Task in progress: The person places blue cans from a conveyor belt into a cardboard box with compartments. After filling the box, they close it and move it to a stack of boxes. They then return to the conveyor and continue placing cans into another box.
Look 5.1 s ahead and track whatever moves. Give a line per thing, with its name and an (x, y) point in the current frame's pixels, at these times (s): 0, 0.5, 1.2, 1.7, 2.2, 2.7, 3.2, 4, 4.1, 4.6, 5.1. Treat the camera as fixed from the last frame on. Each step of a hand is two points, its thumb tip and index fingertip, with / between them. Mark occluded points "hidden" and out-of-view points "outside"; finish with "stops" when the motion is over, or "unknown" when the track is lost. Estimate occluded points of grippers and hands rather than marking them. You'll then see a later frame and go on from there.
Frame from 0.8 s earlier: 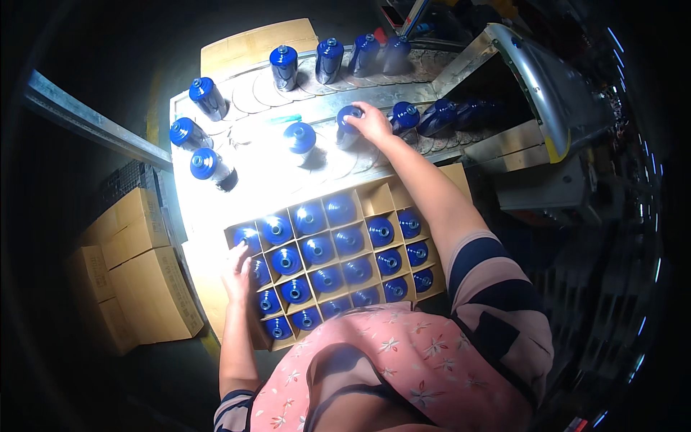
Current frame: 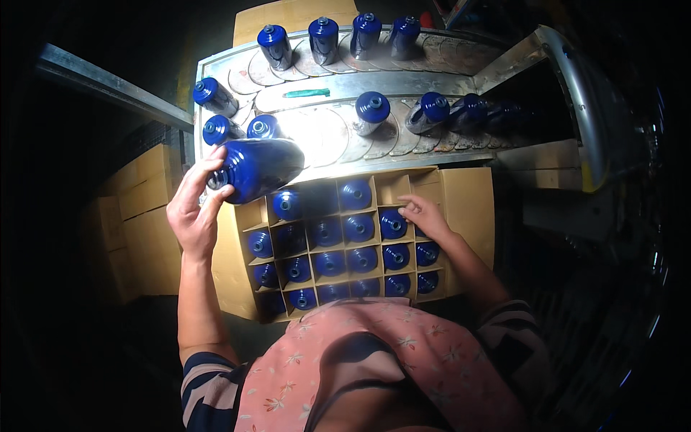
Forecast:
blue bottle: (257, 170) (351, 111) (444, 109) (444, 109) (444, 109) (444, 109) hidden hidden hidden hidden hidden
blue bottle: (354, 194) (353, 194) (377, 23) (346, 35) stops
blue bottle: (287, 204) (287, 204) (287, 204) (287, 204) (298, 212) (292, 231) (326, 132) (386, 100) stops
blue bottle: (321, 200) (321, 200) (321, 200) (321, 200) (330, 206) (381, 231) (502, 25) outside stops
blue bottle: hidden hidden hidden hidden hidden (571, 73) (478, 34) (407, 23) (404, 22) (390, 17) (428, 22)
blue bottle: (358, 227) (358, 227) (358, 227) (358, 227) (358, 227) (358, 227) (358, 227) (358, 227) (358, 227) (358, 227) (389, 245)
left hand: (236, 184)/(226, 160) (347, 114)/(343, 91) (286, 142)/(286, 127) (276, 230)/(275, 219) (296, 229)/(298, 210) (293, 273)/(277, 240) (330, 133)/(323, 105) (251, 229)/(227, 205) (253, 230)/(228, 207) (269, 275)/(238, 252) (447, 276)/(458, 256)
right hand: (401, 208)/(399, 196) (361, 205)/(359, 187) (397, 9)/(406, 7) (393, 16)/(398, 11) (336, 225)/(333, 203) (401, 249)/(399, 232) (531, 30)/(531, 26) (409, 16)/(418, 12) (404, 14)/(408, 12) (394, 11)/(399, 5) (514, 250)/(514, 233)

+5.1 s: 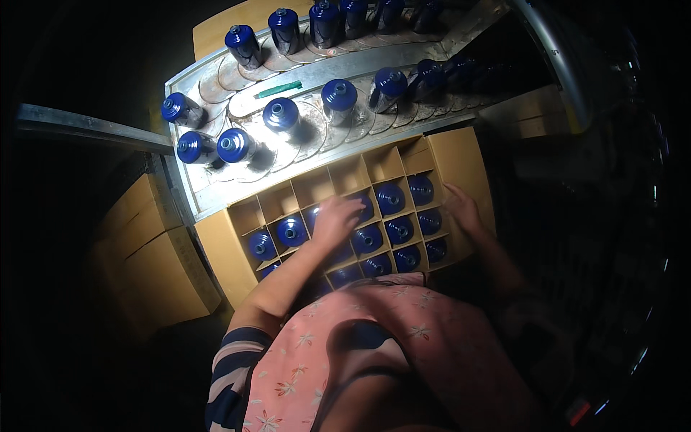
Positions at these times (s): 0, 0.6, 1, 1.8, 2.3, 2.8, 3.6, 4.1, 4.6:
blue bottle: (360, 207) (337, 178) (189, 99) (331, 113) stops
blue bottle: (420, 190) (437, 187) (458, 188) (525, 91) (446, 18) (456, 17) stops
blue bottle: (430, 221) (430, 221) (430, 221) (430, 221) (430, 221) (430, 221) (445, 173) (454, 175) (490, 174)
blue bottle: (330, 239) (330, 239) (330, 239) (330, 239) (330, 239) (330, 239) (369, 204) (372, 208) (355, 204)
left hand: (352, 218)/(358, 201) (346, 192)/(335, 163) (169, 96)/(155, 89) (292, 203)/(274, 204) (337, 187)/(324, 186) (341, 172)/(329, 168) (448, 228)/(455, 219) (475, 224)/(479, 208) (446, 218)/(441, 192)
right hand: (444, 203)/(444, 186) (458, 195)/(458, 178) (467, 194)/(469, 179) (556, 80)/(556, 74) (447, 5)/(450, 5) (491, 82)/(488, 76) (504, 197)/(504, 184) (509, 193)/(508, 184) (531, 173)/(532, 166)

